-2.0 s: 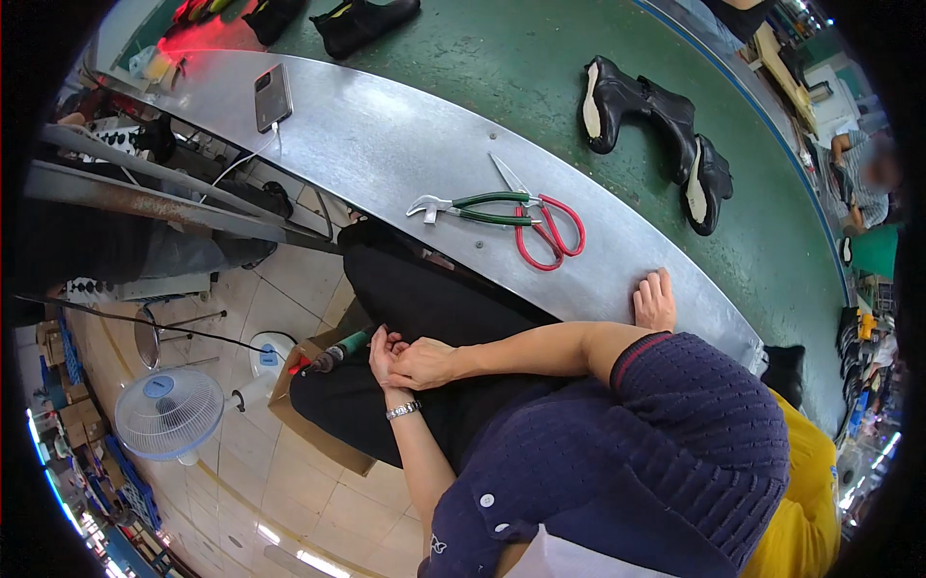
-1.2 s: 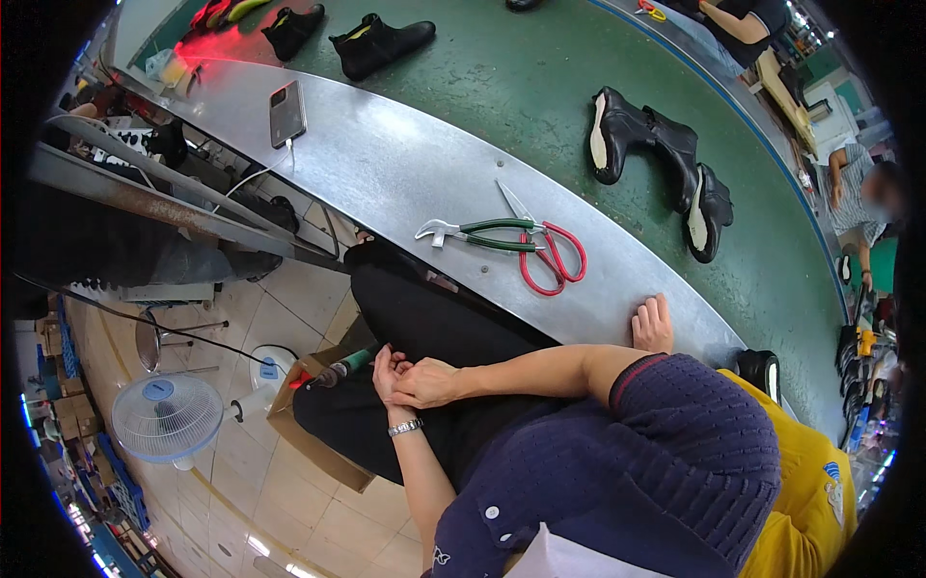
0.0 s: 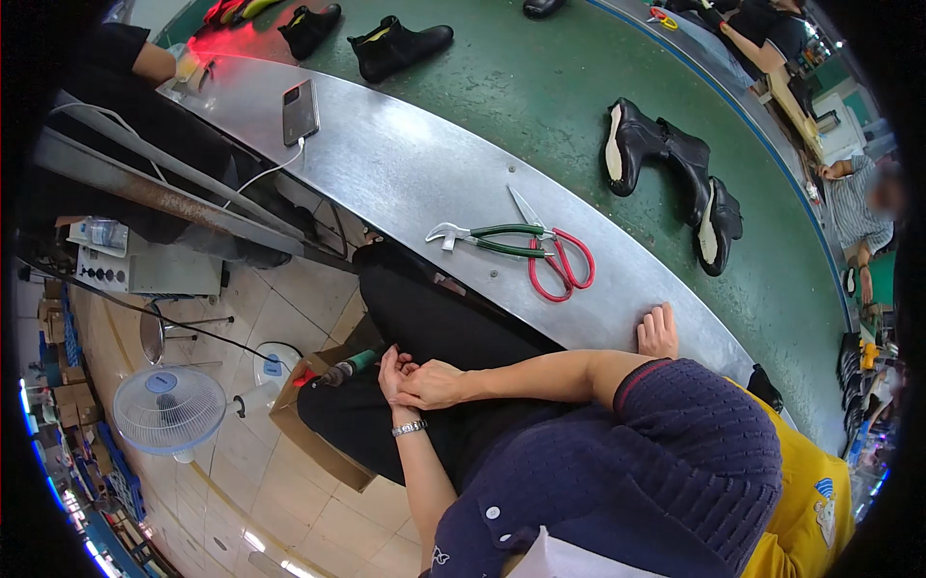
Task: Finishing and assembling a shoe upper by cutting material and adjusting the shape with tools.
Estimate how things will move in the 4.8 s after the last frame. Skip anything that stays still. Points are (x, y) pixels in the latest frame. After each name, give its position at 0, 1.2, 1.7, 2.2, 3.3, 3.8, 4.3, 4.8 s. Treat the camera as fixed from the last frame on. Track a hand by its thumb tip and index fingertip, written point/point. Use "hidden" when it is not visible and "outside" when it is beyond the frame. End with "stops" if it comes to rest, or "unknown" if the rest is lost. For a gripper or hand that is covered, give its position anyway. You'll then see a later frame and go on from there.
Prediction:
green-handled lasting pliers: (483, 238) (483, 238) (483, 238) (483, 238) (483, 238) (483, 238) (459, 235) (427, 195)
right hand: (395, 406)/(417, 395) (397, 402)/(415, 392) (395, 398)/(413, 390) (392, 398)/(412, 390) (388, 397)/(408, 388) (391, 397)/(409, 389) (465, 255)/(457, 230) (423, 194)/(428, 170)

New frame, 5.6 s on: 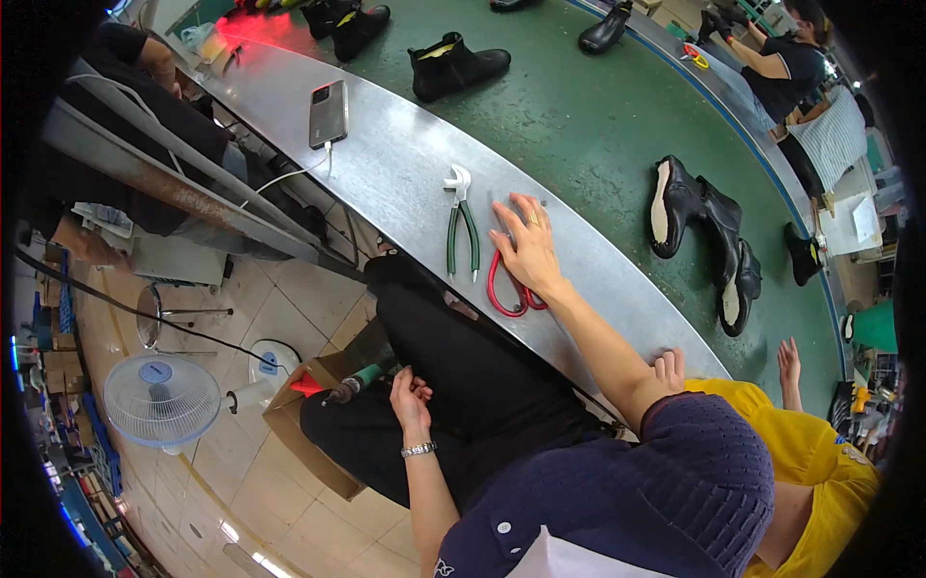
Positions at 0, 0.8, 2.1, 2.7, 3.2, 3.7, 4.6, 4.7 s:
black ankle boot with white insole: (456, 68) (456, 68) (456, 68) (456, 68) (456, 68) (456, 68) (491, 246) (484, 264)
green-handled lasting pliers: (460, 217) (460, 217) (433, 195) (414, 184) stops
red-handled scissors: (509, 275) (494, 276) (504, 265) (488, 258) (468, 220) (424, 219) stops
left hand: (404, 368)/(411, 364) (404, 367)/(410, 363) (400, 364)/(406, 362) (401, 363)/(407, 360) (399, 362)/(405, 360) (401, 364)/(409, 361) (507, 371)/(425, 263) (525, 382)/(433, 259)
right hand: (495, 239)/(497, 208) (468, 241)/(461, 225) (428, 236)/(410, 216) (496, 277)/(490, 245) (469, 229)/(478, 201) (430, 117)/(440, 93) (457, 112)/(464, 149) (439, 152)/(447, 188)

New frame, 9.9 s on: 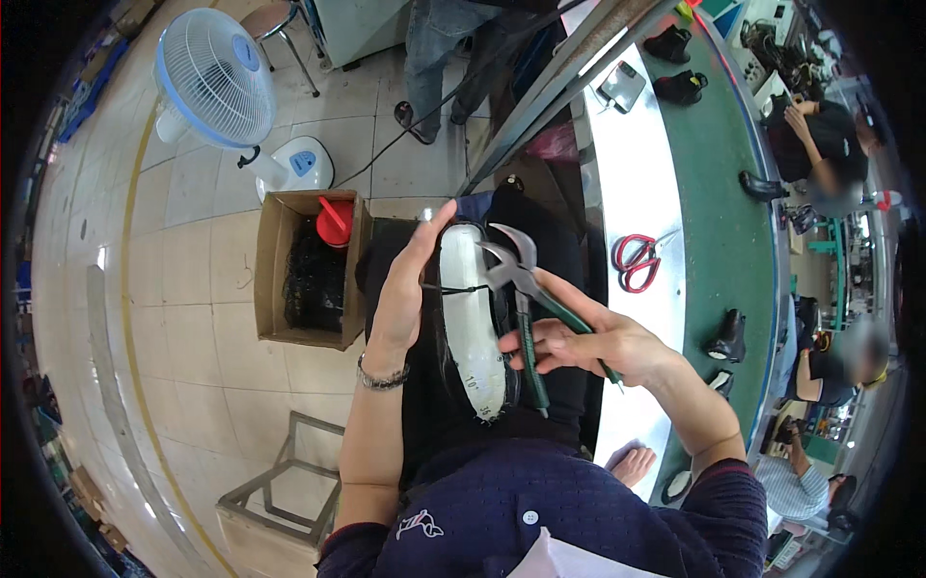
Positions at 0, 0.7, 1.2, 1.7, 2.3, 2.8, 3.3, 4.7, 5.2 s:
green-handled lasting pliers: (532, 296) (520, 279) (517, 258) (532, 191) (468, 215) (476, 230) (491, 227) (646, 203) (646, 203)
red-handled scissors: (639, 259) (639, 259) (639, 259) (639, 259) (639, 259) (639, 259) (639, 259) (644, 293) (561, 402)
left hand: (435, 234)/(447, 205) (452, 239)/(459, 214) (453, 235)/(453, 218) (456, 238)/(455, 214) (457, 258)/(446, 219) (465, 267)/(452, 210) (459, 271)/(447, 214) (440, 295)/(438, 266) (439, 296)/(437, 288)
right hand: (556, 337)/(529, 271) (527, 305)/(516, 254) (559, 296)/(521, 234) (535, 252)/(544, 160) (519, 262)/(479, 185) (514, 276)/(482, 217) (529, 268)/(498, 204) (634, 307)/(643, 298) (582, 430)/(526, 423)

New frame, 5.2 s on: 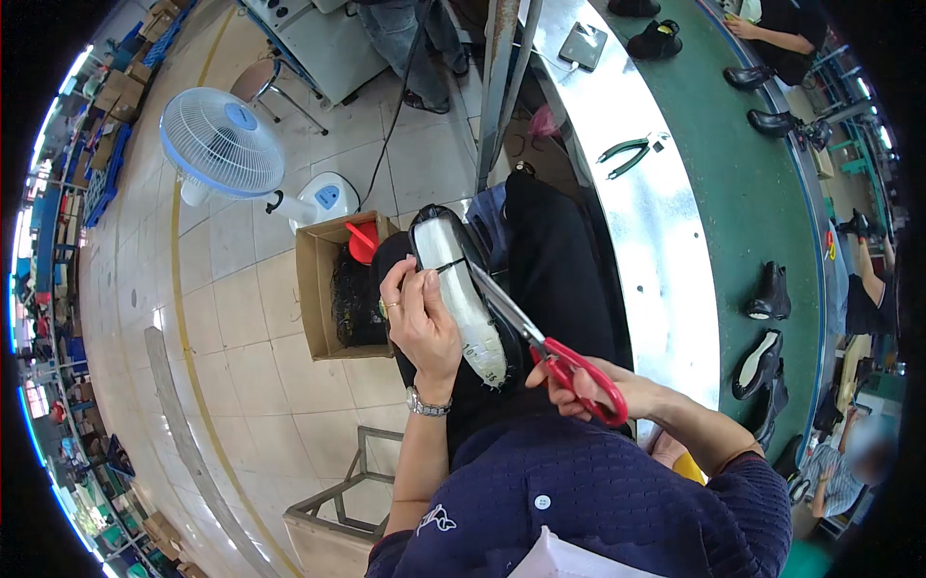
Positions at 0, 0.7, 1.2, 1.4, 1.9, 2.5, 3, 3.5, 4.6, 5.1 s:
black ankle boot with white insole: (463, 299) (461, 294) (461, 300) (461, 300) (461, 300) (534, 243) (523, 197) (510, 201) (516, 211) (514, 203)
green-handled lasting pliers: (632, 152) (632, 152) (632, 152) (632, 152) (626, 164) (627, 251) (620, 261) (572, 215) (573, 155) (558, 175)
red-handled scissors: (550, 354) (558, 340) (679, 250) (670, 230) (688, 241) stops
thin black string: (446, 266) (382, 287) (304, 315) (255, 348) (284, 324) hidden hidden hidden hidden hidden
left hand: (427, 276)/(427, 271) (406, 283)/(404, 264) (273, 408)/(278, 360) (248, 385)/(243, 354) (303, 324)/(285, 312) (535, 238)/(525, 204) (516, 158)/(508, 154) (511, 201)/(486, 159) (518, 238)/(512, 189) (515, 233)/(507, 186)
right hand: (572, 379)/(532, 385) (520, 351)/(520, 369) (658, 273)/(677, 261) (641, 227)/(655, 212) (610, 162)/(623, 155) (626, 232)/(623, 215) (614, 267)/(602, 228) (564, 237)/(548, 184) (568, 210)/(549, 158) (558, 202)/(546, 156)

